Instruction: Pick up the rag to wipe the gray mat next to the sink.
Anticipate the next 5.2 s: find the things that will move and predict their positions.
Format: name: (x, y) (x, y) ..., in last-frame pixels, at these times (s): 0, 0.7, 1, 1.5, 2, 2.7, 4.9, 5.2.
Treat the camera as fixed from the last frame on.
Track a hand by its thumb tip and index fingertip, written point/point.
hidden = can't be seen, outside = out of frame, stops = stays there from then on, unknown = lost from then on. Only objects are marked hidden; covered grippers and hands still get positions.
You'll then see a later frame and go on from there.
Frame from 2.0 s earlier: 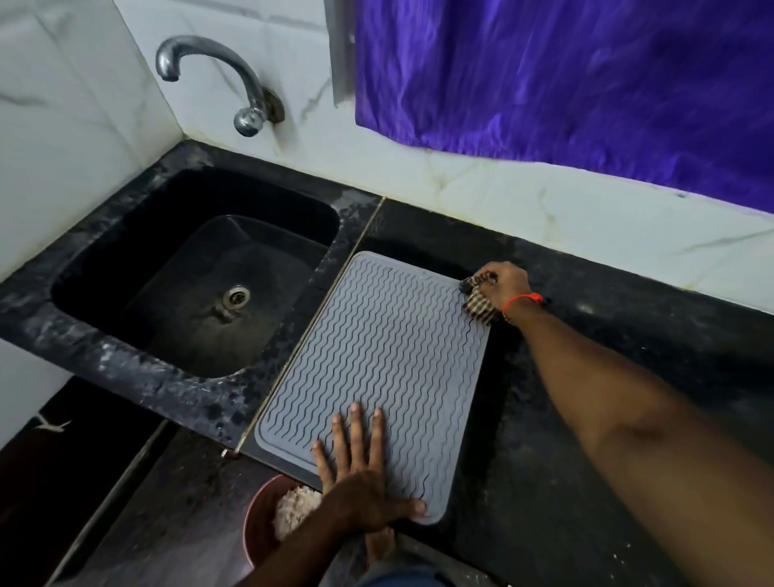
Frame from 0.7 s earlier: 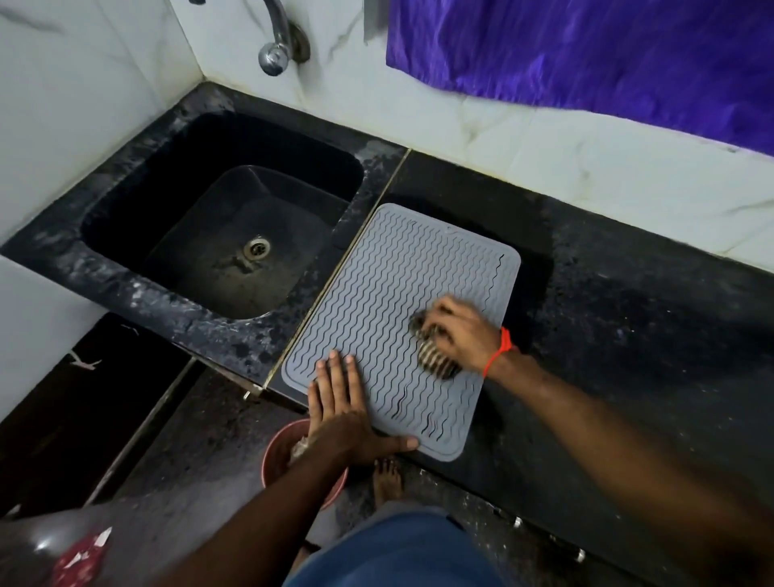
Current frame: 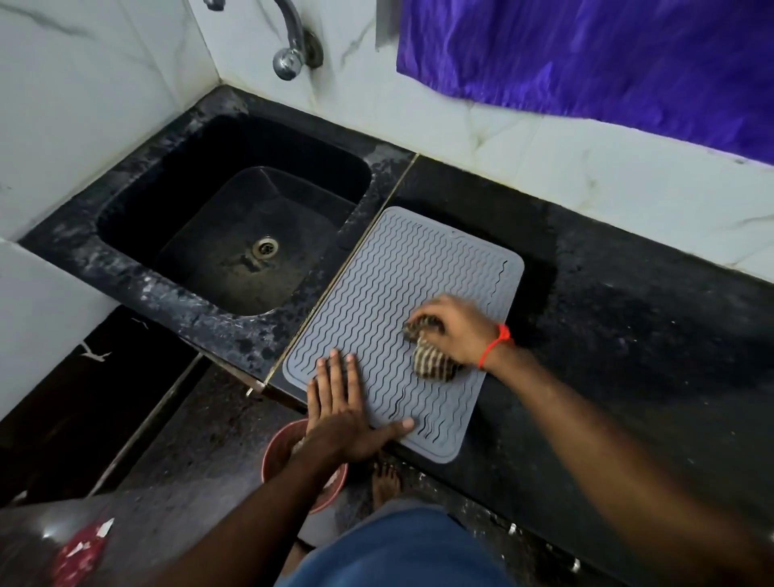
checkered rag: (431, 351) (428, 389) (456, 305) (465, 260) (387, 411) (451, 260) (325, 380) (366, 289)
left hand: (419, 424)/(348, 351) (416, 422)/(345, 352) (415, 423)/(345, 354) (407, 421)/(346, 353) (382, 416)/(305, 357) (385, 421)/(310, 357) (366, 401)/(280, 361) (371, 400)/(281, 355)
right hand: (422, 332)/(412, 319) (421, 375)/(408, 362) (455, 293)/(445, 283) (461, 246)/(455, 240) (380, 397)/(370, 379) (455, 250)/(448, 242) (324, 368)/(317, 360) (354, 267)/(346, 262)

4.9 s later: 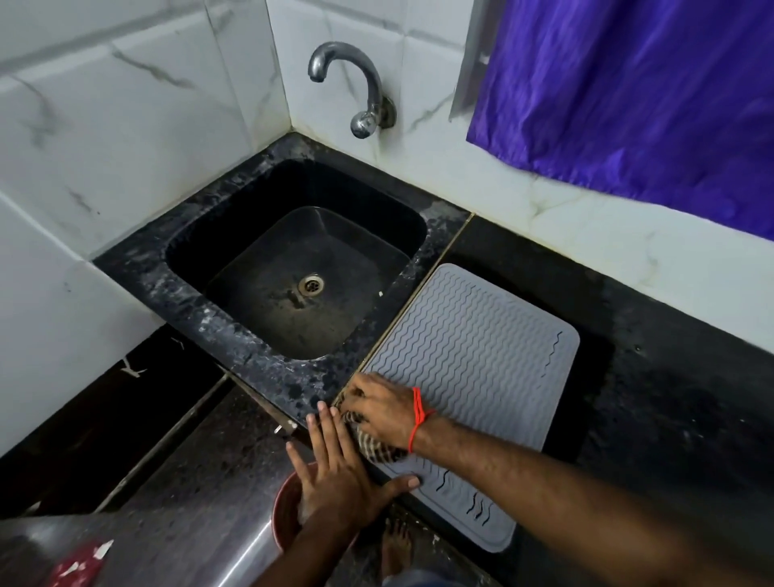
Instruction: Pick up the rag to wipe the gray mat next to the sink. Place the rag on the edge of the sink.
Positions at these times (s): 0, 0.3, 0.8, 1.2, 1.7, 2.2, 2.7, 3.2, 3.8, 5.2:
checkered rag: (373, 439) (419, 347) (487, 281) (490, 309) (440, 366) (398, 404) (425, 327) (452, 233) (456, 216) (451, 221)
left hand: (420, 473)/(329, 413) (425, 473)/(331, 407) (426, 471)/(332, 405) (427, 472)/(332, 407) (408, 411)/(385, 366) (378, 393)/(380, 394) (409, 305)/(413, 303) (439, 221)/(440, 225) (439, 208)/(447, 191) (372, 350)/(376, 352)
right hand: (374, 427)/(365, 416) (410, 324)/(402, 317) (494, 264)/(491, 255) (493, 296)/(491, 284) (455, 337)/(457, 342) (429, 381)/(428, 390) (446, 315)/(450, 319) (476, 226)/(484, 230) (476, 217)/(485, 206) (471, 411)/(470, 384)

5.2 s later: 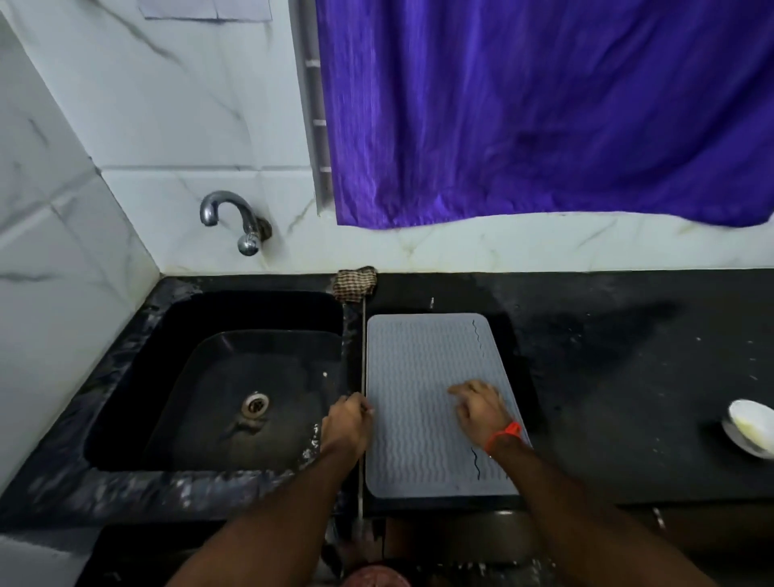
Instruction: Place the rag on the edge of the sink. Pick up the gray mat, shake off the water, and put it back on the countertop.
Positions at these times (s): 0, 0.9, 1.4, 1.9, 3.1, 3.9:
gray ribbed drying mat: (437, 397) (438, 412) (432, 415) (439, 401) (470, 304) (452, 332)
left hand: (365, 411)/(369, 411) (374, 326)/(378, 315) (379, 316)/(374, 311) (382, 299)/(378, 301) (388, 205)/(385, 198) (376, 239)/(373, 230)
right hand: (463, 404)/(449, 388) (484, 321)/(480, 306) (478, 313)/(474, 311) (491, 299)/(488, 299) (609, 211)/(610, 200) (546, 238)/(544, 228)

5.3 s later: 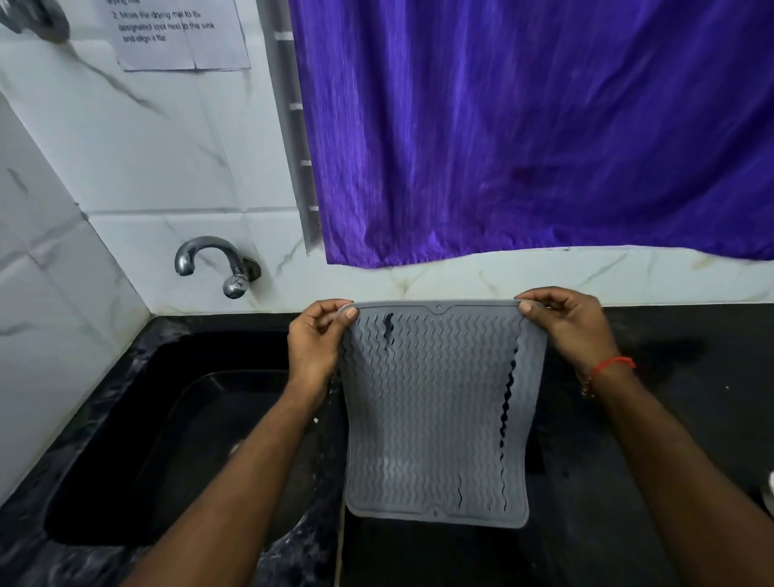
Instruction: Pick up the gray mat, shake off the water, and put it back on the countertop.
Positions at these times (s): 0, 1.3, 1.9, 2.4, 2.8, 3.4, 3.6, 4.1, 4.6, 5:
gray ribbed drying mat: (438, 411) (423, 397) (424, 399) (427, 410) stops
left hand: (353, 312)/(349, 306) (363, 330)/(360, 330) (399, 364)/(382, 344) (405, 381)/(389, 355) (405, 384)/(389, 357) (404, 367)/(382, 347) (405, 357)/(380, 338) (405, 355)/(382, 336) (404, 354)/(382, 334) (436, 345)/(427, 325)
right hand: (518, 306)/(516, 300) (462, 325)/(462, 324) (411, 377)/(413, 357) (412, 402)/(418, 376) (414, 407)/(419, 384) (437, 404)/(441, 378) (451, 411)/(459, 385) (451, 352)/(465, 333) (453, 355)/(467, 337) (473, 337)/(478, 328)

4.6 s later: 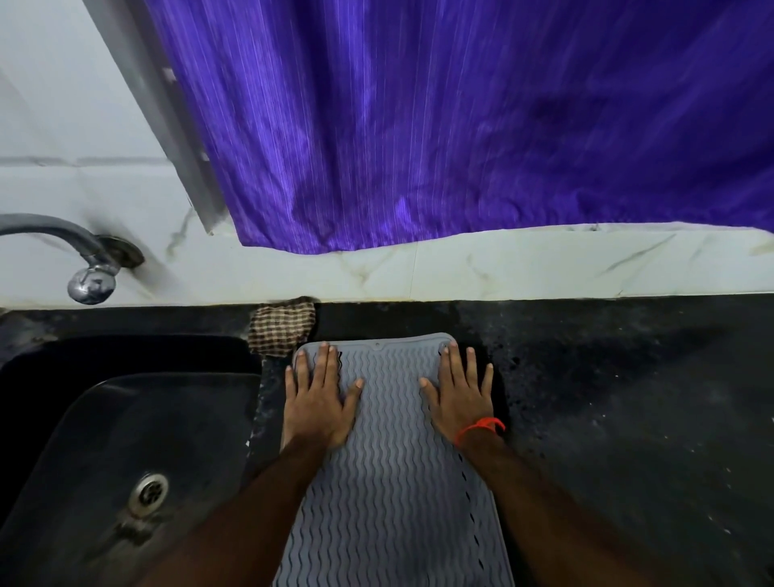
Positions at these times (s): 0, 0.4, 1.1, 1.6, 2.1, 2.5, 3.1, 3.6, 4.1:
left hand: (358, 380)/(329, 346) (403, 369)/(392, 335) (427, 369)/(418, 337) (430, 351)/(427, 325) (440, 329)/(436, 337) unknown
right hand: (425, 379)/(447, 348) (455, 351)/(462, 335) (466, 343)/(463, 331) (455, 357)/(465, 343) (463, 382)/(463, 390) unknown

